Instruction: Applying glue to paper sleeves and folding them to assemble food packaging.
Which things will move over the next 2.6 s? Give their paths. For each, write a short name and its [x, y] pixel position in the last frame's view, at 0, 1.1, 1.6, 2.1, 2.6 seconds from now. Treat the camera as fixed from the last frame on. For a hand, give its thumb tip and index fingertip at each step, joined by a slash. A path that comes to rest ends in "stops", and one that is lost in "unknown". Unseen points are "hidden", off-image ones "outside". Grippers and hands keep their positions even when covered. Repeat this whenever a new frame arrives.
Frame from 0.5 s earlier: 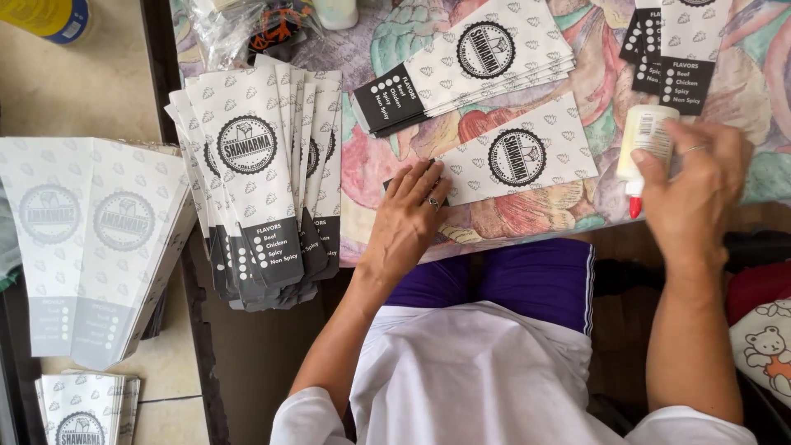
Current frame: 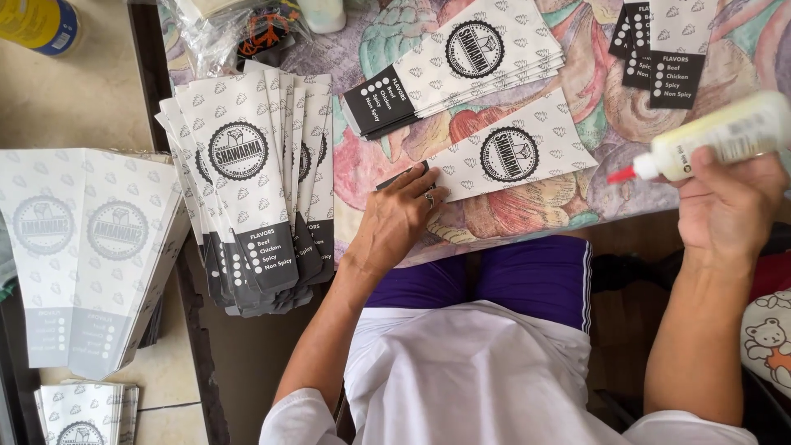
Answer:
white glue bottle with red tip: [711, 140] [637, 167] [639, 167] [480, 195] [610, 149]
left hand: [441, 200]/[443, 191] [430, 171]/[416, 179] [429, 169]/[414, 180] [417, 164]/[414, 169] [444, 187]/[432, 189]
right hand: [694, 149]/[719, 125] [628, 171]/[669, 163] [633, 168]/[671, 161] [476, 203]/[495, 189] [622, 147]/[652, 119]

